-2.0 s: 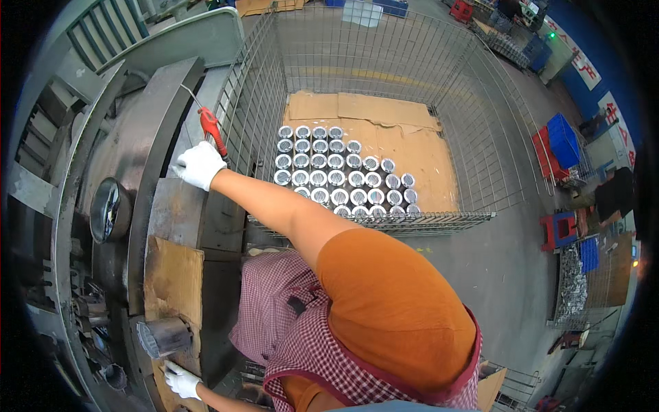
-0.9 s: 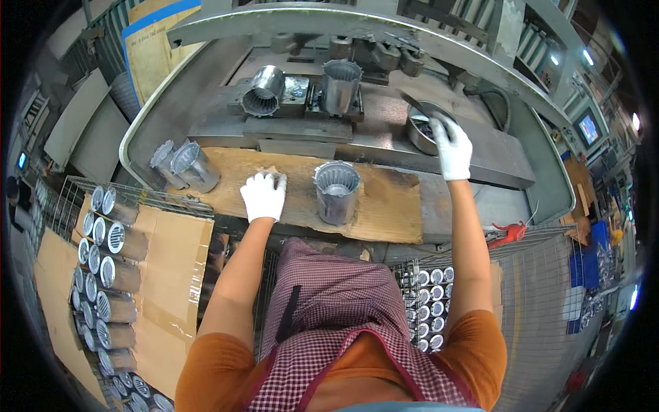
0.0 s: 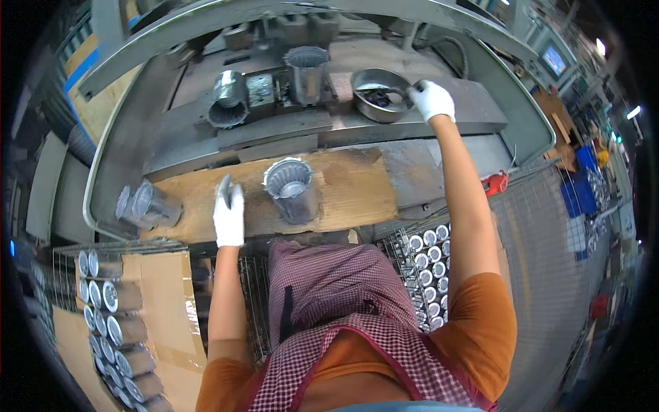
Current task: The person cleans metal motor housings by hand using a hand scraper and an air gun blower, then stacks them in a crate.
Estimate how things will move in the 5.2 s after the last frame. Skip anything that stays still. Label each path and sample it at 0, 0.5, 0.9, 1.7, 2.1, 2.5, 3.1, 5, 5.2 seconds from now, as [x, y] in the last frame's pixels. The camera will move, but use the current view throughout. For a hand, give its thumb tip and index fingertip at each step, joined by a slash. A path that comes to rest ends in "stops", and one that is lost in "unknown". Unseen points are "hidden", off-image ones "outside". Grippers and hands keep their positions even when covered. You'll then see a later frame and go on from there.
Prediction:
finned metal motor housing: [292, 191] [332, 185] [435, 205] [477, 325] [484, 352] [481, 356] [484, 353] [457, 308] [462, 306]
left hand: [243, 189]/[231, 179] [330, 224]/[312, 199] [408, 243]/[413, 208] [464, 172]/[457, 154] [462, 165]/[456, 156] [465, 169]/[458, 158] [461, 168]/[453, 157] [430, 132]/[412, 123] [434, 142]/[418, 140]
right hand: [409, 89]/[415, 91] [426, 122]/[440, 112] [461, 213]/[464, 200] [483, 339]/[481, 318] [488, 356]/[498, 337] [489, 360]/[500, 334] [488, 362]/[496, 334] [459, 304]/[462, 306] [464, 301]/[465, 306]

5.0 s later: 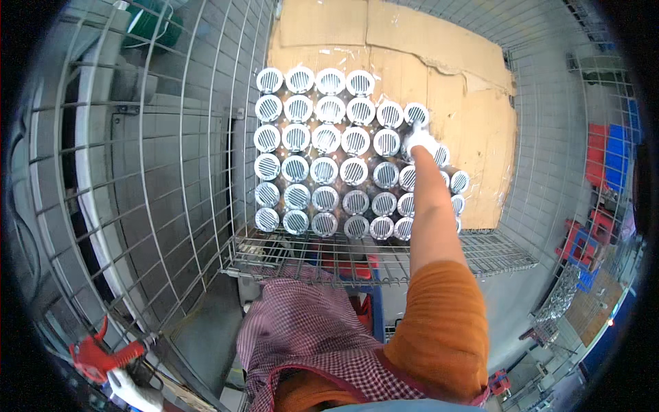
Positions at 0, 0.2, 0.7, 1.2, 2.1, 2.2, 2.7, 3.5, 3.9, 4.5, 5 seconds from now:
left hand: [105, 362]/[104, 352] [107, 351]/[113, 347] [125, 374]/[119, 371] [115, 355]/[119, 354] [176, 383]/[170, 374] [181, 394]/[178, 390] [194, 390]/[193, 386] [193, 392]/[189, 394] [191, 390]/[188, 391] [192, 391]/[189, 391] [189, 397]/[185, 400]
right hand: [409, 135]/[417, 126] [408, 131]/[418, 127] [412, 123]/[420, 126] [370, 152]/[383, 140] [128, 354]/[128, 328] [113, 328]/[112, 302] [100, 300]/[98, 263] [113, 326]/[119, 307] [114, 336]/[123, 317] [112, 335]/[123, 317] [103, 293]/[104, 269]

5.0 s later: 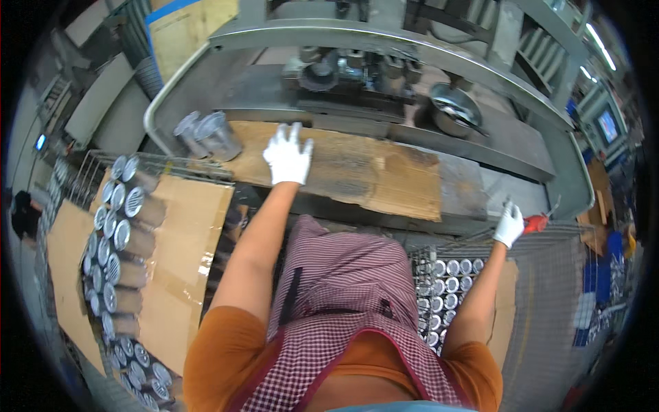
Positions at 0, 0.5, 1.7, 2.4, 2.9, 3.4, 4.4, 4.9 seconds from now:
finned metal motor housing: [391, 79] [391, 79] [391, 79] [382, 111] [355, 157] stops
finned metal motor housing: [320, 74] [320, 74] [320, 74] [320, 74] [287, 65] [365, 63] [363, 72] [363, 72]
finned metal motor housing: [218, 137] [218, 137] [218, 137] [218, 137] [218, 137] [218, 137] [253, 96] [285, 69]
left hand: [309, 141]/[295, 126] [312, 143]/[300, 138] [315, 147]/[303, 145] [320, 119]/[311, 113] [305, 73]/[292, 78] [367, 75]/[362, 66] [231, 84]/[238, 84] [305, 69]/[296, 69]
right hand: [508, 200]/[508, 203] [509, 197]/[507, 205] [484, 156]/[489, 153] [380, 102]/[388, 100] [365, 147]/[377, 124] [357, 97]/[375, 99] [480, 166]/[485, 169] [501, 191]/[505, 195]

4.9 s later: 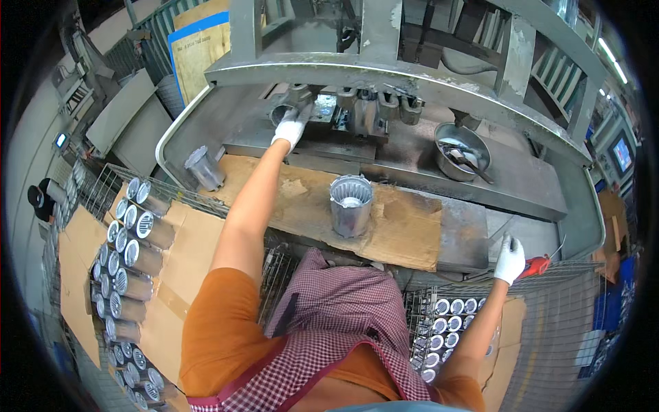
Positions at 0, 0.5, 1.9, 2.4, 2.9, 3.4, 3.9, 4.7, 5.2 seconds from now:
finned metal motor housing: [351, 205] [351, 205] [390, 227] [387, 230] [372, 222] [365, 194] [357, 203] stops
dark-handled brush: [472, 167] [472, 167] [472, 167] [472, 167] [472, 167] [472, 167] [472, 167] [386, 113] [460, 100]
red air blow gun: [534, 267] [534, 267] [410, 262] [407, 269] [395, 264] [550, 255] [530, 268] stops
left hand: [311, 108]/[303, 107] [313, 127]/[294, 119] [393, 241]/[398, 218] [390, 244]/[394, 220] [380, 239]/[373, 212] [378, 204]/[349, 170] [291, 180]/[283, 175] [293, 185]/[287, 183] [291, 185]/[288, 182]
right hand: [507, 235]/[511, 239] [509, 236]/[519, 236] [400, 268]/[407, 265] [389, 278]/[398, 269] [380, 273]/[390, 266] [540, 246]/[546, 254] [490, 213]/[511, 201] [392, 125]/[398, 116] [467, 106]/[473, 106]

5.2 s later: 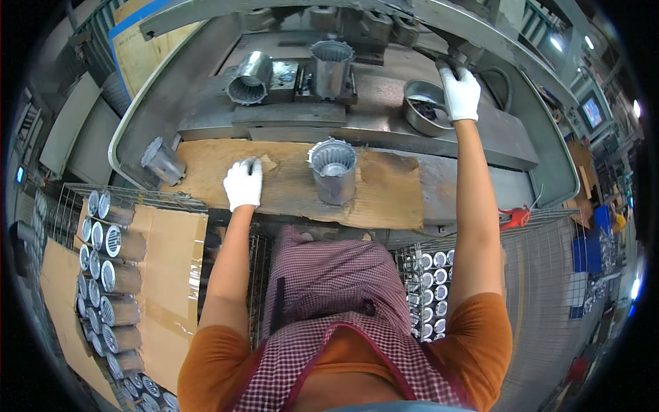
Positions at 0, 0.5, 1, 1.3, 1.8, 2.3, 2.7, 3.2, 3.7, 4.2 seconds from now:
finned metal motor housing: [334, 171] [331, 170] [380, 206] [419, 234] [463, 294] [439, 349] [427, 386] [410, 385] [421, 389] [421, 389]
dark-handled brush: [432, 58] [442, 114] [446, 122] hidden hidden hidden hidden hidden hidden hidden
left hand: [257, 162]/[253, 160] [335, 194]/[318, 173] [364, 234]/[362, 217] [406, 265]/[405, 241] [461, 246]/[474, 205] [458, 170]/[449, 167] [462, 160]/[450, 162] [460, 150]/[453, 155] [452, 148]/[438, 139] [448, 179]/[457, 173]
right hand: [440, 63]/[445, 63] [457, 119]/[460, 121] [464, 166]/[477, 155] [459, 243]/[449, 220] [470, 316]/[463, 296] [443, 351]/[439, 359] [425, 381]/[428, 393] [416, 382]/[414, 388] [424, 317]/[444, 318] [429, 319]/[443, 319]

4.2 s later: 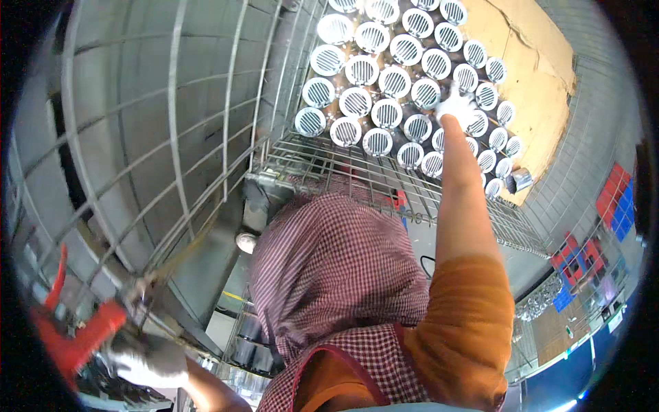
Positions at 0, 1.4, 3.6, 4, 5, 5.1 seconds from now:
left hand: [120, 333]/[105, 329] [250, 256]/[248, 243] outside unknown
right hand: [435, 108]/[453, 83] [390, 206]/[397, 190] [114, 23]/outside [113, 235]/[104, 208] unknown

